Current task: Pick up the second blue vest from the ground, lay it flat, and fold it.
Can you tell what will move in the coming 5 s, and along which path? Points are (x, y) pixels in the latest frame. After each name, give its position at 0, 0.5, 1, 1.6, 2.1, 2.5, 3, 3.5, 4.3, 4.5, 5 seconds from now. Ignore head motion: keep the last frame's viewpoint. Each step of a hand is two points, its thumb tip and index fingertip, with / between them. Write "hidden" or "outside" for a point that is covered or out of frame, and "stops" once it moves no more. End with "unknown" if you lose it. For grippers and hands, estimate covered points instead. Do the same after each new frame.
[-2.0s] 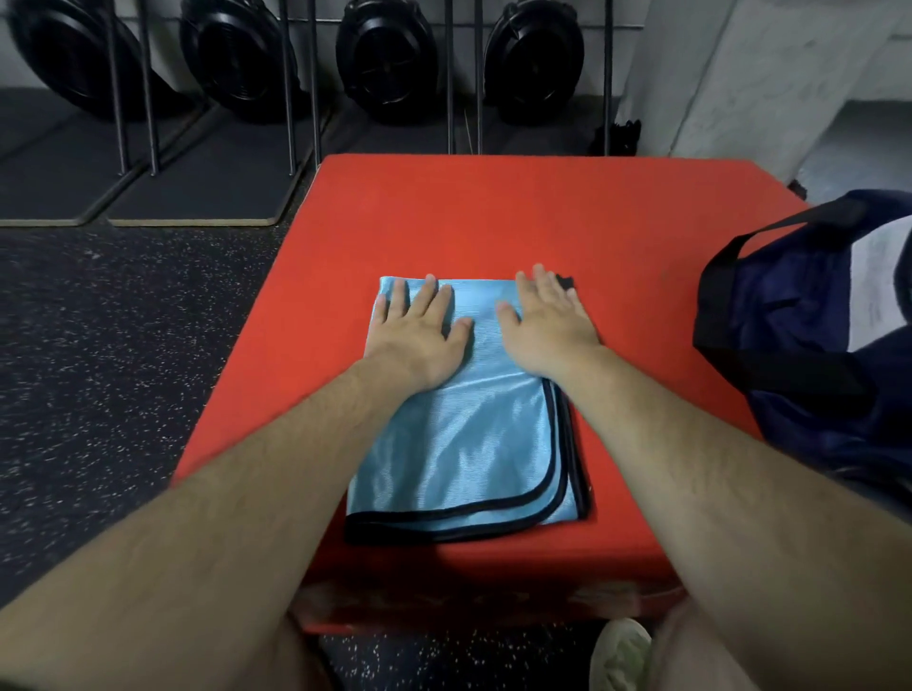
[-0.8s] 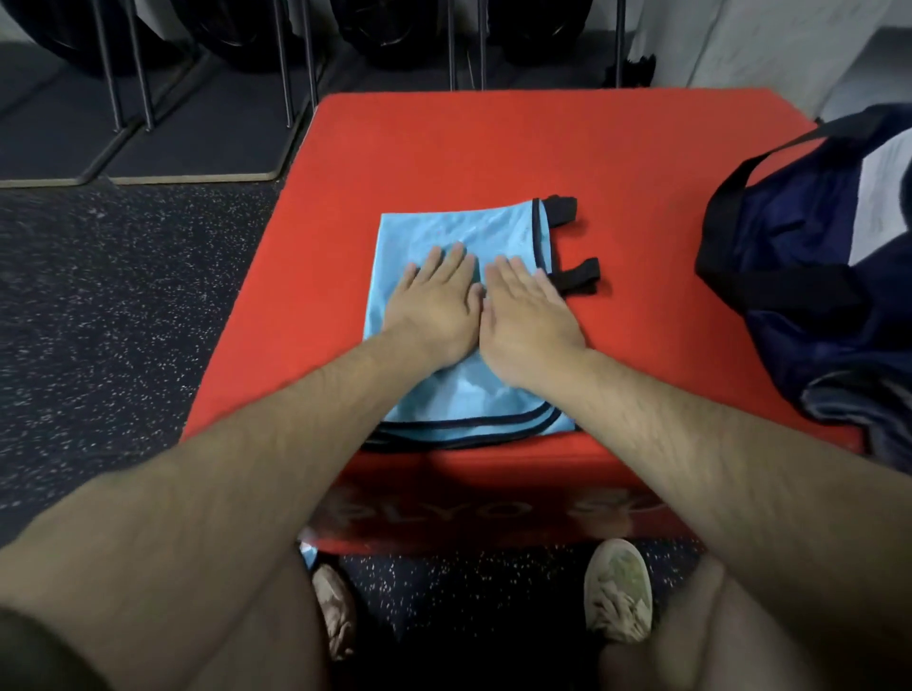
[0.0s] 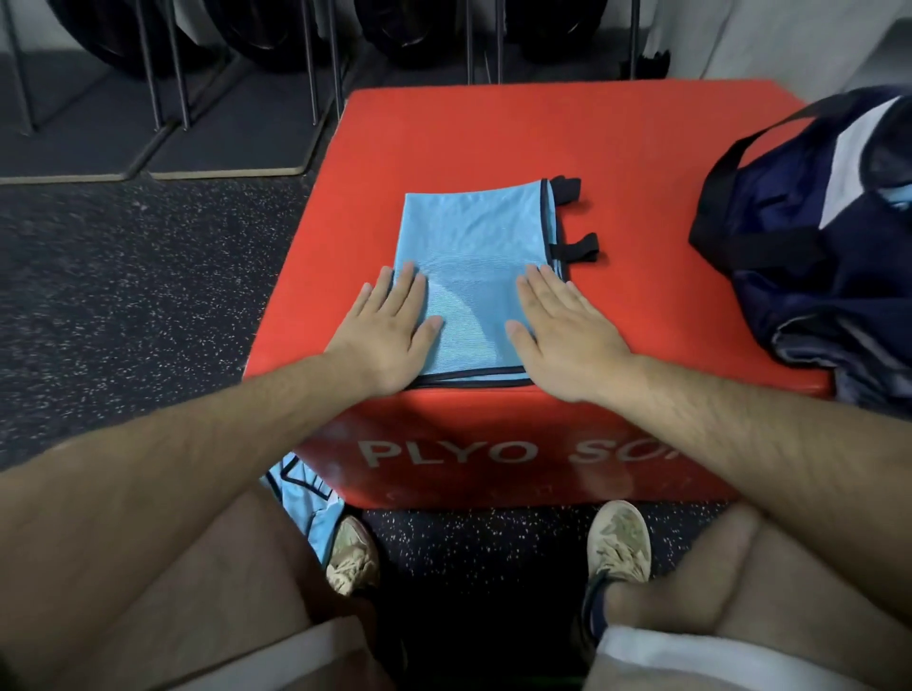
light blue vest with black trim: (477, 282) (476, 282) (479, 267) (486, 277) (483, 264) (485, 266) (482, 263) (488, 264) (469, 260) (480, 249) (501, 250)
left hand: (433, 316)/(418, 274) (465, 394)/(461, 365) (457, 325)/(456, 324) (418, 315)/(426, 306) (419, 212)/(405, 231) (418, 223)/(399, 213) (484, 246)/(479, 220) (450, 237)/(463, 215) (451, 237)/(455, 220) (445, 241)/(438, 229) (521, 319)/(499, 290)
right hand: (515, 320)/(527, 274) (529, 392)/(523, 354) (514, 357)/(526, 318) (558, 337)/(577, 324) (536, 220)/(538, 193) (537, 219)/(542, 204) (496, 231)/(491, 218) (521, 233)/(536, 203) (479, 274)/(477, 252) (470, 302)/(471, 283) (557, 321)/(522, 284)

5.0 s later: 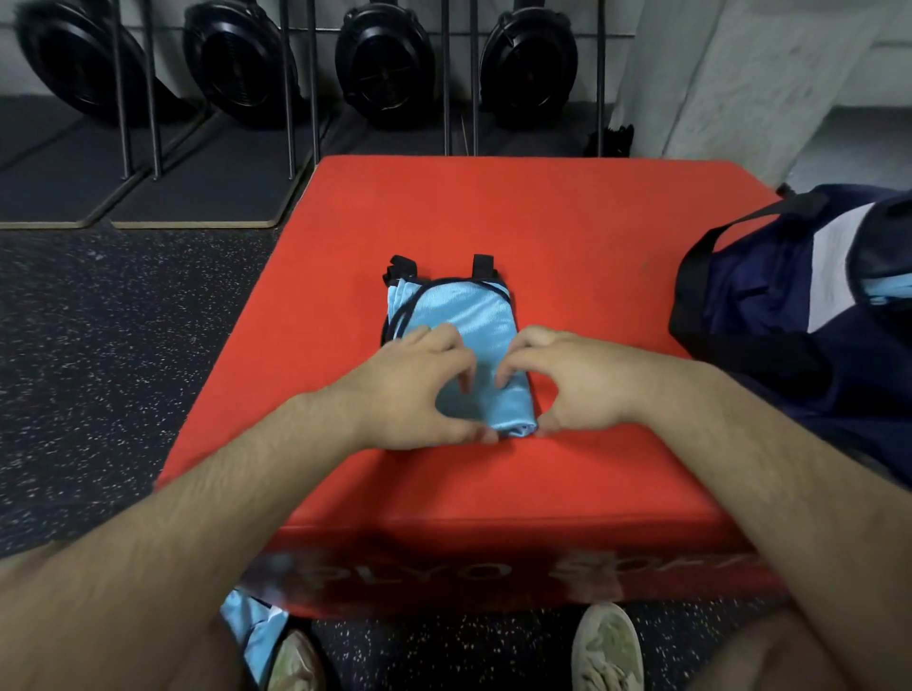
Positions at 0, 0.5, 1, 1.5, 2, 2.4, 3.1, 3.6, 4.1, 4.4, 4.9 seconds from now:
light blue vest with black trim: (467, 349) (462, 335) (465, 334) (464, 349) (479, 347) (467, 348) (462, 349) (464, 340) (466, 365) (466, 373) (446, 305)
left hand: (489, 437)/(466, 393) (437, 409)/(433, 371) (431, 336)/(417, 318) (428, 309)/(402, 325) (479, 347)/(464, 300) (463, 339)/(454, 293) (464, 389)/(444, 298) (464, 357)/(456, 321) (454, 379)/(459, 313) (428, 333)/(407, 288) (438, 306)/(387, 260)
right hand: (532, 428)/(492, 383) (512, 354)/(528, 357) (508, 329)/(526, 333) (508, 315)/(516, 325) (508, 312)/(514, 307) (467, 327)/(469, 297) (460, 390)/(465, 301) (464, 362)/(466, 334) (458, 350)/(474, 339) (458, 357)/(477, 357) (452, 298)/(447, 300)

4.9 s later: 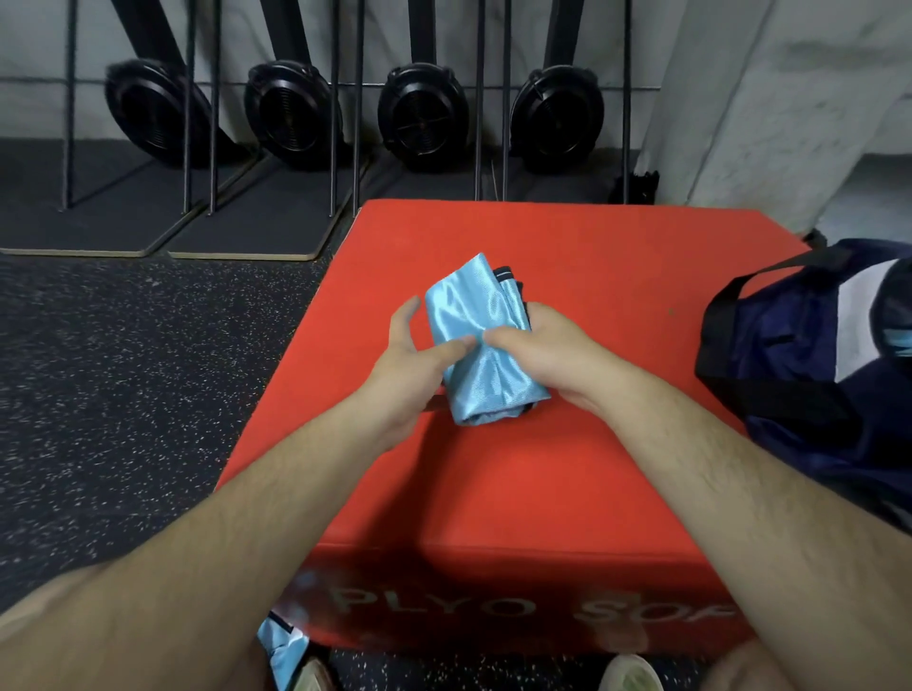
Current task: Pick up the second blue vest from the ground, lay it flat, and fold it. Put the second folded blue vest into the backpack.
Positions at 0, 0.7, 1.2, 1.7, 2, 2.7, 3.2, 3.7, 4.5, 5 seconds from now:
light blue vest with black trim: (482, 342) (480, 320) (595, 248) (873, 233) outside outside (909, 337) (886, 372) outside outside
left hand: (475, 343)/(428, 300) (463, 334)/(488, 273) (573, 295)/(547, 224) (780, 234)/(785, 195) outside/(904, 244) (861, 328)/(846, 293) (845, 344)/(831, 303) (815, 355)/(807, 315) (519, 276)/(502, 300) outside
right hand: (487, 336)/(483, 338) (489, 322)/(485, 265) (583, 271)/(603, 192) (803, 272)/(854, 208) outside (890, 310)/outside (885, 338)/(902, 316) (816, 380)/(852, 348) (566, 309)/(555, 275) (33, 499)/(18, 459)

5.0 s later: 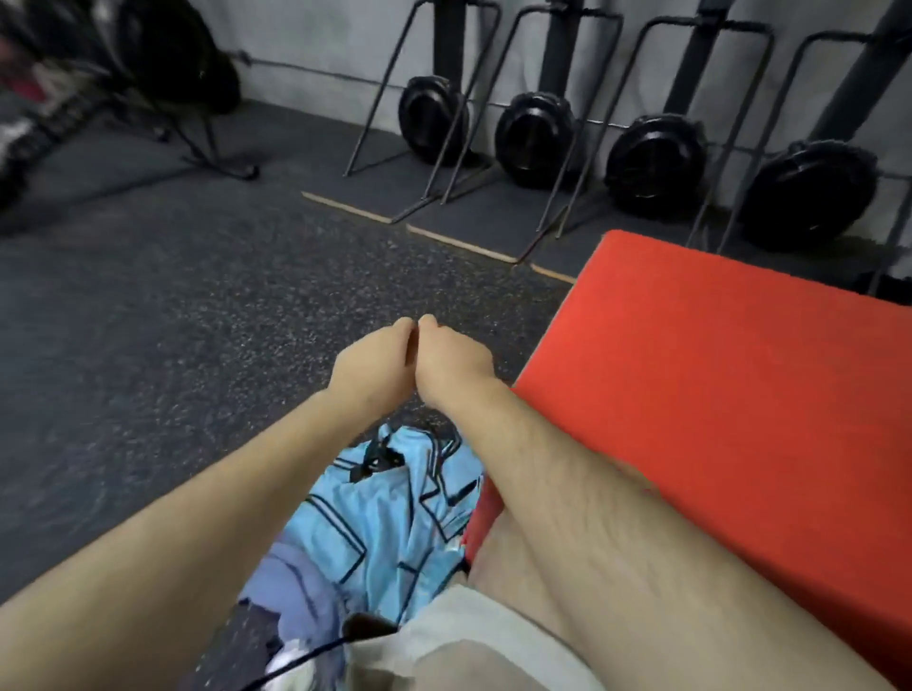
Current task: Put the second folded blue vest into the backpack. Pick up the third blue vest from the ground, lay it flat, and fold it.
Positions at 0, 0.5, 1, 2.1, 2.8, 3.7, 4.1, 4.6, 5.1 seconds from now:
light blue vest with black trim: (388, 520) (388, 520) (388, 520) (365, 414) (739, 224) (785, 401) (769, 404) (813, 397) (802, 376)
left hand: (416, 350)/(406, 349) (356, 498)/(346, 511) (378, 493)/(368, 469) (385, 371)/(376, 354) (750, 148)/(731, 143) (780, 434)/(775, 407) (740, 440)/(750, 418) (747, 335)/(764, 330) (697, 289)/(706, 294)
right hand: (434, 360)/(429, 333) (381, 502)/(378, 476) (409, 508)/(404, 474) (390, 347)/(388, 347) outside (785, 447)/(778, 408) (788, 454)/(800, 445) (900, 345)/(902, 356) outside

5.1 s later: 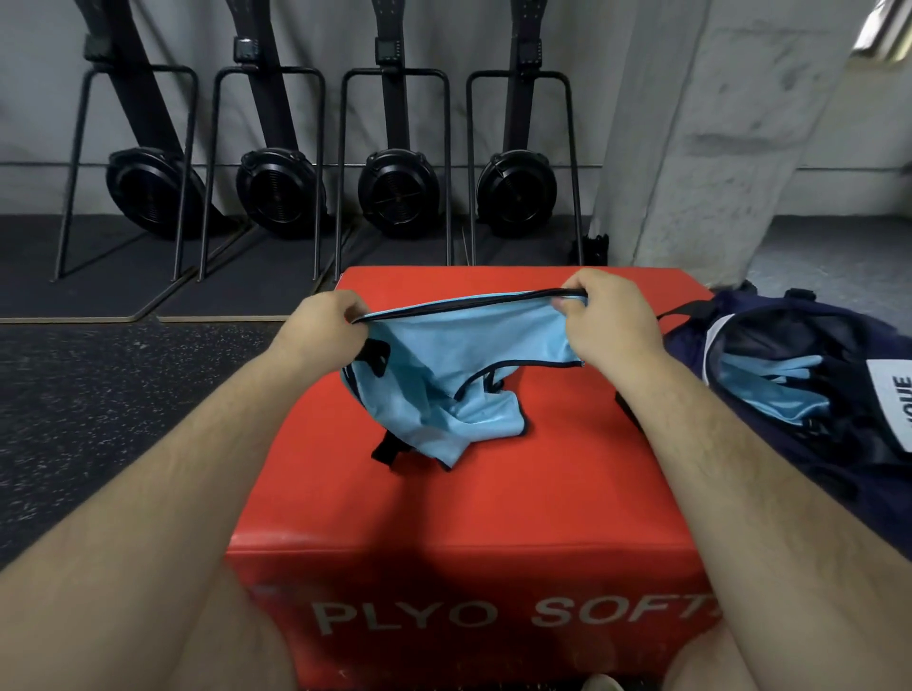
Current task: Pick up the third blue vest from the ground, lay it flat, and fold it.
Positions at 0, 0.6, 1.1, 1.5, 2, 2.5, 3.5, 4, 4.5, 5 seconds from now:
light blue vest with black trim: (456, 370) (474, 404) (487, 383) (479, 398) (514, 392) (533, 382) (518, 368) (495, 379) (462, 360) (437, 207)
left hand: (354, 323)/(366, 323) (473, 357)/(447, 346) (431, 367)/(427, 359) (447, 352)/(437, 310) (467, 326)/(459, 331) (499, 353)/(491, 352) (448, 296)/(450, 305) (427, 347)/(422, 335) (384, 284)/(362, 274) outside
right hand: (560, 293)/(558, 295) (490, 326)/(469, 325) (567, 328)/(546, 304) (471, 329)/(467, 328) (497, 329)/(486, 277) (514, 289)/(509, 280) (567, 299)/(568, 289) (588, 303)/(574, 306) (581, 278)/(565, 276) outside

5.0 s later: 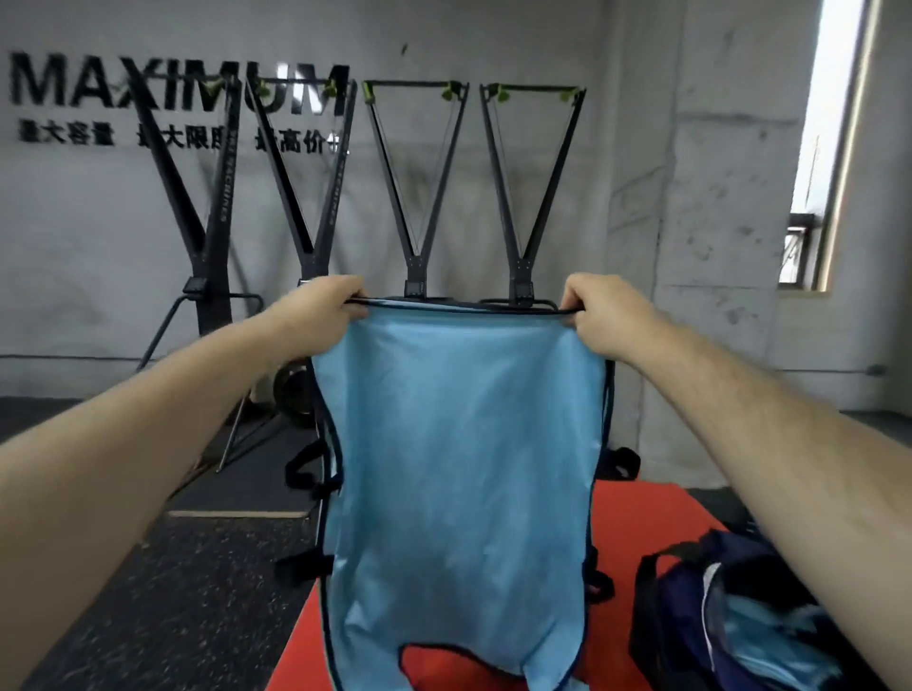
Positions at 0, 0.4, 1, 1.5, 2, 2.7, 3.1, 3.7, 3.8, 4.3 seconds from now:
light blue vest with black trim: (459, 492) (449, 510) (434, 560) (439, 559) (440, 540) (436, 498) (428, 521) (464, 538) (457, 503) (456, 549)
left hand: (365, 306)/(359, 310) (368, 329)/(378, 331) (369, 445)/(361, 442) (325, 436)/(361, 441) (328, 438)/(346, 437) (310, 416)/(338, 406) (355, 416)/(325, 419) (372, 460)/(359, 442) (366, 432)/(364, 420) (359, 564)/(380, 543)
right hand: (577, 317)/(568, 314) (535, 340)/(546, 342) (566, 447)/(538, 454) (525, 464)/(538, 470) (516, 467)/(530, 441) (565, 423)/(545, 427) (507, 434)/(540, 434) (541, 475)/(552, 464) (554, 442)/(549, 443) (554, 591)/(540, 575)

